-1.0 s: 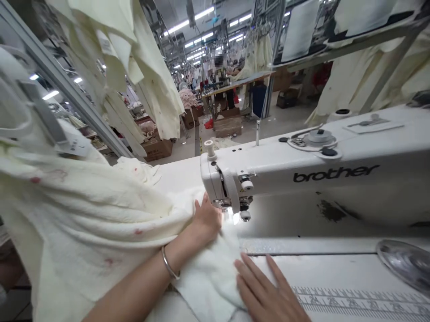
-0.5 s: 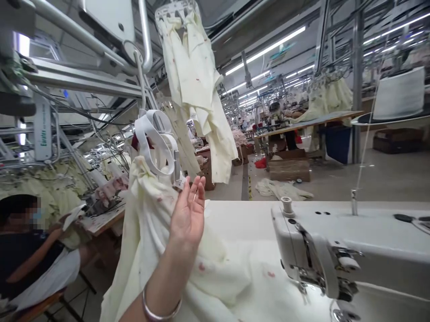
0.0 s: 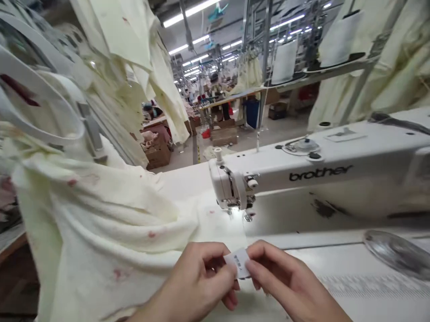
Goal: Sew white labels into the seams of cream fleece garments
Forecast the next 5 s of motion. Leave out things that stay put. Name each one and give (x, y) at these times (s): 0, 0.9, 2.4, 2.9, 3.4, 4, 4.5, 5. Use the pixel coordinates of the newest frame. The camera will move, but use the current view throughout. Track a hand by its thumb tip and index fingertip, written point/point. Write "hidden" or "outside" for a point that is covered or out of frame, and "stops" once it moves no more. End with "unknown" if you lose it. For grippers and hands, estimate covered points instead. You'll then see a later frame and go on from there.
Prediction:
cream fleece garment with pink prints: (128, 246) (164, 236) (166, 237) (166, 236) (166, 228) stops
small white label: (238, 263) (229, 222) (239, 232) (240, 234) (233, 225) (232, 222) stops
left hand: (244, 266)/(240, 287) (225, 221)/(225, 226) (235, 266)/(243, 246) (233, 265)/(245, 248) (229, 247)/(236, 231) (229, 244)/(238, 229) (226, 241)/(234, 228) (225, 238)/(234, 227)

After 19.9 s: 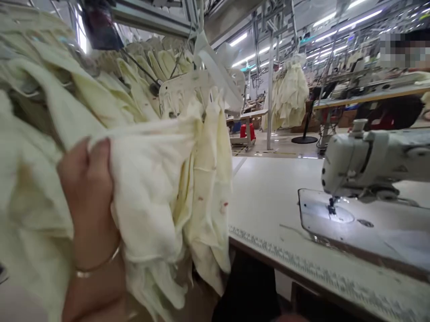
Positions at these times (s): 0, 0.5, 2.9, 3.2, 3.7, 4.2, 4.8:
cream fleece garment with pink prints: (151, 192) (186, 225) (262, 196) (266, 196) (273, 191) (272, 189) (268, 188)
left hand: (102, 145)/(114, 157) (114, 111)/(111, 102) (328, 232)/(318, 232) (362, 255)/(366, 247) (373, 257)/(369, 248) (365, 236)/(353, 240) (367, 235)/(361, 243)

